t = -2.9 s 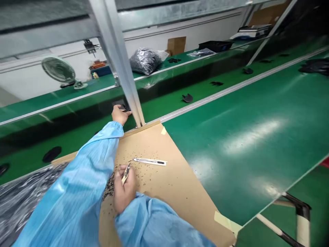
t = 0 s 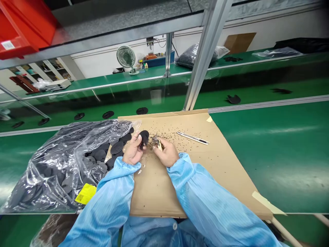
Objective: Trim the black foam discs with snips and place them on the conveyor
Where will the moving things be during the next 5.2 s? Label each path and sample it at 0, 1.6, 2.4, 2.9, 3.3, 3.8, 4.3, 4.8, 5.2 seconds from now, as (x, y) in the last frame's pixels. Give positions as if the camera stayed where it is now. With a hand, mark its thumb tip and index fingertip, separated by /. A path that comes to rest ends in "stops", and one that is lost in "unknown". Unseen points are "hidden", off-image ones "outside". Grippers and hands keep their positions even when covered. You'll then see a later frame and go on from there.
metal snips with cream handles: (158, 143) (150, 152) (169, 139) (113, 148) (133, 127) (166, 138) (166, 139) (161, 143) (160, 146)
curved black piece with stem: (144, 138) (142, 148) (148, 137) (149, 139) (151, 140) (153, 143) (152, 144) stops
black foam disc: hidden hidden hidden (124, 155) (130, 131) (153, 140) (151, 142) (149, 141) (149, 143)
left hand: (143, 135)/(141, 132) (146, 140)/(146, 138) (147, 137)/(143, 132) unknown
right hand: (155, 147)/(152, 142) (156, 156)/(152, 154) (159, 141)/(160, 138) (118, 151)/(113, 147) (125, 131)/(128, 130) (157, 139)/(161, 140) (154, 143)/(158, 140) (154, 143)/(153, 141) (154, 144)/(151, 143)

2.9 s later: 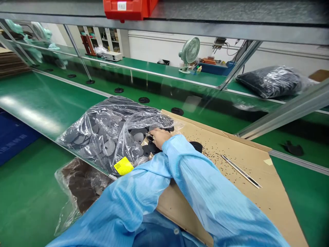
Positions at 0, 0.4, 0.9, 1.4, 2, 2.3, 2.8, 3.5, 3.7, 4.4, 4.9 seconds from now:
metal snips with cream handles: (151, 137) (194, 131) (217, 158) (220, 160) (213, 160) (213, 163) (211, 164) (222, 161) (223, 160) (243, 166) (295, 148)
curved black piece with stem: (186, 145) (186, 148) (187, 151) (183, 151) (182, 149) (181, 150) (180, 148) (193, 113) (204, 122) stops
black foam disc: (154, 147) (178, 130) (188, 148) (184, 148) (182, 147) (181, 148) (180, 146) (193, 112) (204, 122) stops
right hand: (155, 142)/(150, 136) (183, 131)/(185, 130) (207, 153)/(208, 156) (207, 157)/(208, 155) (205, 157)/(203, 153) (206, 158)/(203, 155) (204, 159)/(203, 154) (221, 155)/(218, 153) (221, 155)/(218, 153) (243, 158)/(235, 155) (288, 148)/(291, 147)

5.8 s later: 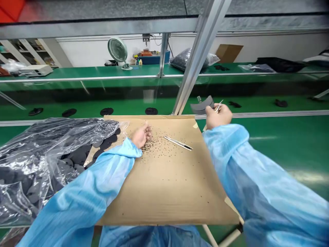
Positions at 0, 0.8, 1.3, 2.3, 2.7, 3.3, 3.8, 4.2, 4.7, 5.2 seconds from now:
metal snips with cream handles: (218, 107) (149, 154) (160, 147) (154, 143) (146, 145) (146, 144) (148, 144) (148, 144) (149, 145) (151, 146)
curved black piece with stem: (202, 107) (133, 153) (146, 141) (133, 137) (133, 137) (134, 138) (132, 136) (131, 136) (132, 135) (135, 138)
left hand: (149, 123)/(151, 128) (115, 132)/(123, 133) (135, 132)/(137, 136) (136, 137)/(133, 136) (134, 136)/(132, 137) (135, 137)/(134, 139) (136, 135)/(132, 137) (136, 135)/(132, 136) (134, 134)/(131, 135) (136, 135)/(134, 133)
right hand: (206, 108)/(209, 107) (140, 152)/(143, 150) (152, 142)/(156, 144) (151, 145)/(150, 134) (145, 148)/(146, 141) (149, 148)/(148, 141) (149, 148)/(147, 142) (148, 147)/(147, 142) (142, 149)/(143, 146) (145, 148)/(145, 144)

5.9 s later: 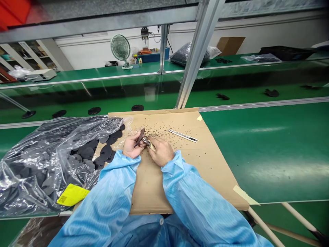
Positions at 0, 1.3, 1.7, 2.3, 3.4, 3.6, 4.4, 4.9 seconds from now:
metal snips with cream handles: (148, 143) (162, 132) (93, 152) (143, 128) (166, 131) (166, 131) (160, 139) (165, 135)
curved black piece with stem: (140, 137) (133, 131) (133, 132) (132, 133) (149, 137) (149, 137) (148, 136) (148, 134)
black foam disc: (110, 156) (110, 156) (105, 159) (131, 128) (149, 134) stops
right hand: (149, 147)/(147, 143) (151, 136)/(155, 132) (105, 151)/(99, 151) (132, 126)/(134, 123) (153, 135)/(157, 131) (153, 135)/(158, 131) (154, 137)/(151, 136) (157, 131)/(155, 132)

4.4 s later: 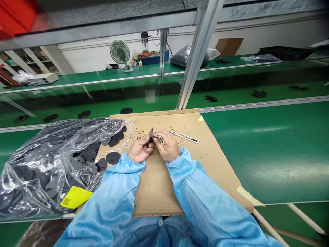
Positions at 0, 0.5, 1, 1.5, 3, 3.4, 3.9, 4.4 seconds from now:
metal snips with cream handles: (161, 140) (167, 136) (168, 136) (169, 136) (160, 136) (159, 136) (160, 135) (162, 136)
curved black piece with stem: (150, 137) (148, 136) (153, 140) (149, 138) (146, 109) stops
black foam disc: (150, 135) (148, 135) (153, 142) (150, 139) (146, 109) stops
black foam disc: (114, 158) (114, 158) (114, 158) (114, 158) (113, 157) (115, 154) (121, 142) (141, 141)
left hand: (150, 137)/(151, 136) (151, 137)/(144, 134) (149, 142)/(151, 141) (153, 139)/(148, 138) (112, 163)/(115, 151) (113, 159)/(114, 157) (123, 142)/(122, 145) (141, 138)/(140, 139)
right hand: (156, 138)/(153, 138) (159, 133)/(157, 133) (160, 136)/(161, 131) (162, 133)/(160, 130) (154, 137)/(157, 132) (153, 138)/(155, 132) (153, 138)/(156, 133) (156, 137)/(158, 132)

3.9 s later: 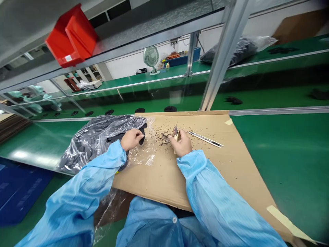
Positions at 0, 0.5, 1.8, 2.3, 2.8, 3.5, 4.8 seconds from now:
metal snips with cream handles: (176, 134) (179, 134) hidden hidden (163, 136) (167, 137) (167, 140)
black foam disc: (141, 136) (158, 136) hidden hidden hidden (160, 143) (160, 143)
curved black piece with stem: (234, 101) (234, 101) hidden hidden (137, 142) (144, 129) (146, 128)
left hand: (143, 135)/(141, 138) (158, 134)/(158, 135) (165, 140)/(165, 140) unknown

